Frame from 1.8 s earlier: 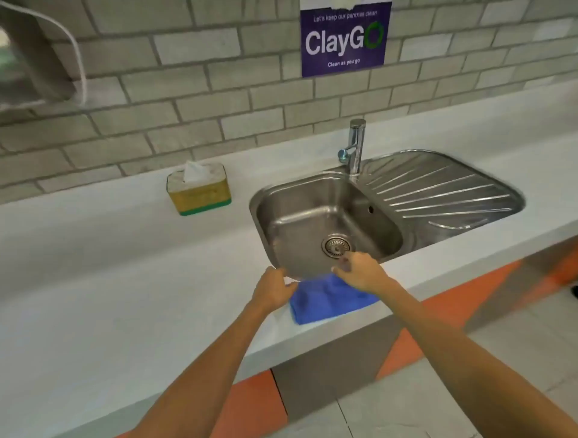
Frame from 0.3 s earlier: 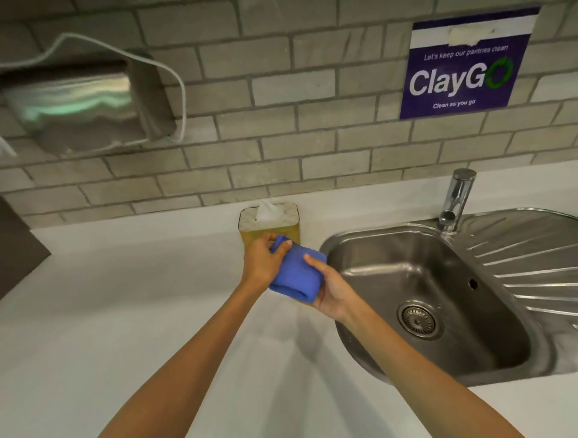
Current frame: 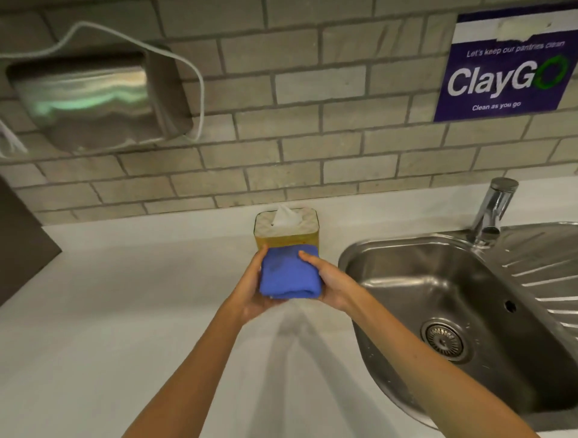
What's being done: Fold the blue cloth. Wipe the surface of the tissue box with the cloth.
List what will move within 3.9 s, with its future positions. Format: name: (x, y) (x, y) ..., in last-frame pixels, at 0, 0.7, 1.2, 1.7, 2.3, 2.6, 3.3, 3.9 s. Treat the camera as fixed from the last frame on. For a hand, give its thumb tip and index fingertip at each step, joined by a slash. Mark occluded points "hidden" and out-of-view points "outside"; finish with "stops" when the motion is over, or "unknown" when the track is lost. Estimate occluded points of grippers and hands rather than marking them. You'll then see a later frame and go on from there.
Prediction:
blue cloth: (290, 272) (237, 250) (251, 237) (242, 255) (254, 258) (256, 255) (266, 251) (271, 253)
yellow tissue box with green base: (287, 230) (287, 230) (289, 236) (288, 269) stops
left hand: (270, 245)/(293, 257) (232, 238)/(236, 242) (256, 235)/(252, 235) (252, 248)/(247, 251) (256, 257)/(243, 242) (272, 265)/(266, 245) (292, 248)/(283, 235) (281, 260)/(280, 247)
right hand: (296, 252)/(286, 258) (317, 228)/(325, 226) (311, 233)/(310, 228) (314, 246)/(325, 253) (309, 243)/(319, 240) (310, 240)/(308, 245) (305, 241)/(311, 240) (305, 241)/(315, 240)

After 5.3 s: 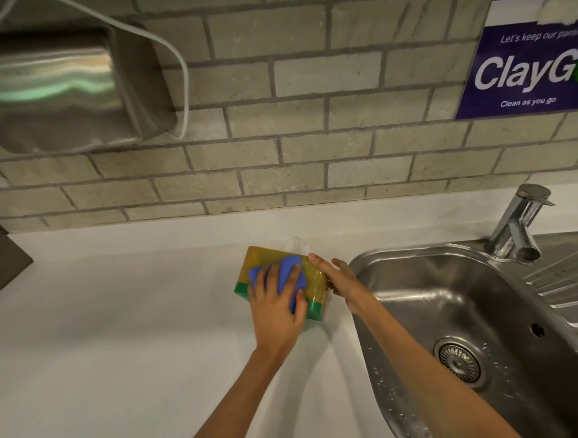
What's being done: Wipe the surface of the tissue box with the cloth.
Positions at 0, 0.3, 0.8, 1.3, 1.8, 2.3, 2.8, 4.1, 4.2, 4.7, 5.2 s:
blue cloth: (282, 278) (273, 285) (291, 288) (243, 275) (276, 296) (258, 298) (241, 308) (250, 308) (247, 304) (253, 282) (260, 284)
yellow tissue box with green base: (284, 282) (285, 282) (281, 279) (282, 280) (280, 277) (277, 278) (266, 284) (287, 288) (288, 293) (294, 291) (293, 287)
left hand: (299, 290)/(294, 269) (286, 297)/(284, 273) (314, 307)/(309, 281) (259, 278)/(250, 257) (293, 305)/(285, 281) (267, 290)/(246, 276) (253, 297)/(231, 296) (244, 281)/(242, 277) (240, 275)/(242, 280) (250, 263)/(247, 261) (272, 291)/(262, 269)
right hand: (309, 255)/(329, 258) (309, 257)/(330, 258) (307, 256)/(331, 257) (303, 259)/(330, 257) (298, 259)/(331, 255) (286, 277)/(307, 259) (257, 324)/(282, 286) (322, 270)/(328, 272) (321, 270)/(332, 269) (322, 261)/(321, 274) (322, 264)/(315, 281)

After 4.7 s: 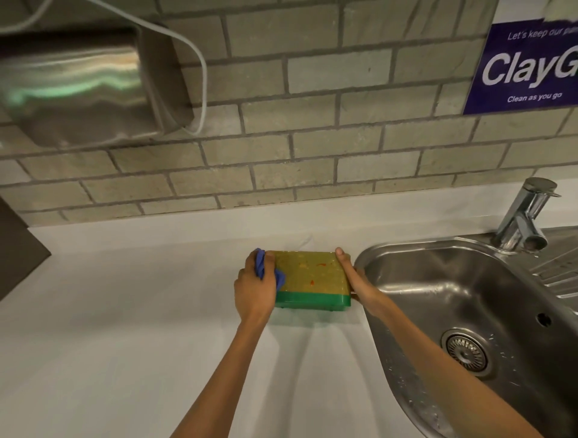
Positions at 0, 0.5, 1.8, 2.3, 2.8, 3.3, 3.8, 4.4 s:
blue cloth: (268, 270) (275, 272) (304, 272) (295, 273) (312, 266) (320, 270) (278, 262) (271, 281)
yellow tissue box with green base: (308, 279) (306, 277) (307, 277) (308, 278) (306, 278) (304, 279) (303, 271) (297, 268)
left hand: (267, 252)/(262, 251) (287, 278)/(276, 259) (322, 281)/(319, 261) (321, 267)/(301, 245) (333, 270)/(313, 241) (348, 279)/(329, 256) (289, 261)/(264, 249) (278, 269)/(262, 268)
right hand: (335, 250)/(332, 265) (335, 253)/(327, 271) (337, 252)/(328, 271) (337, 253)/(330, 274) (338, 252)/(330, 273) (338, 253)/(329, 268) (329, 251)/(326, 267) (322, 263)/(337, 262)

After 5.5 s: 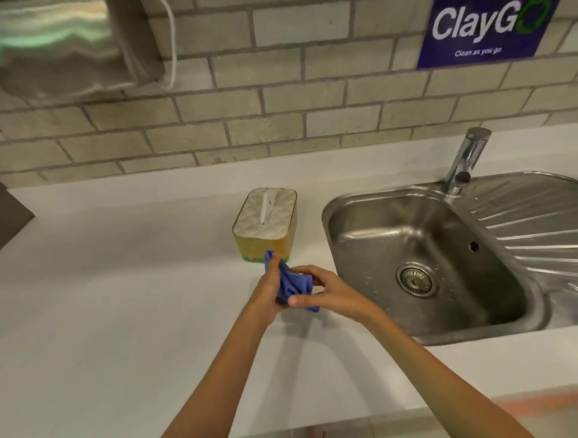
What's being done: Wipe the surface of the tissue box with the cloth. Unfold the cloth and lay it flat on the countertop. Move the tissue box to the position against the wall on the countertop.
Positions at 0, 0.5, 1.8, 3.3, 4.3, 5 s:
blue cloth: (293, 284) (366, 283) (415, 372) (426, 373) hidden hidden
yellow tissue box with green base: (266, 226) (266, 226) (266, 226) (266, 226) (271, 200) (271, 184)
left hand: (280, 253)/(294, 269) (369, 258)/(365, 269) (358, 365)/(353, 356) (292, 259)/(292, 258) (243, 193)/(248, 198) (239, 170)/(243, 178)
right hand: (287, 299)/(286, 273) (377, 285)/(368, 280) (453, 346)/(453, 331) (354, 232)/(355, 234) (294, 199)/(307, 196) (287, 187)/(300, 184)

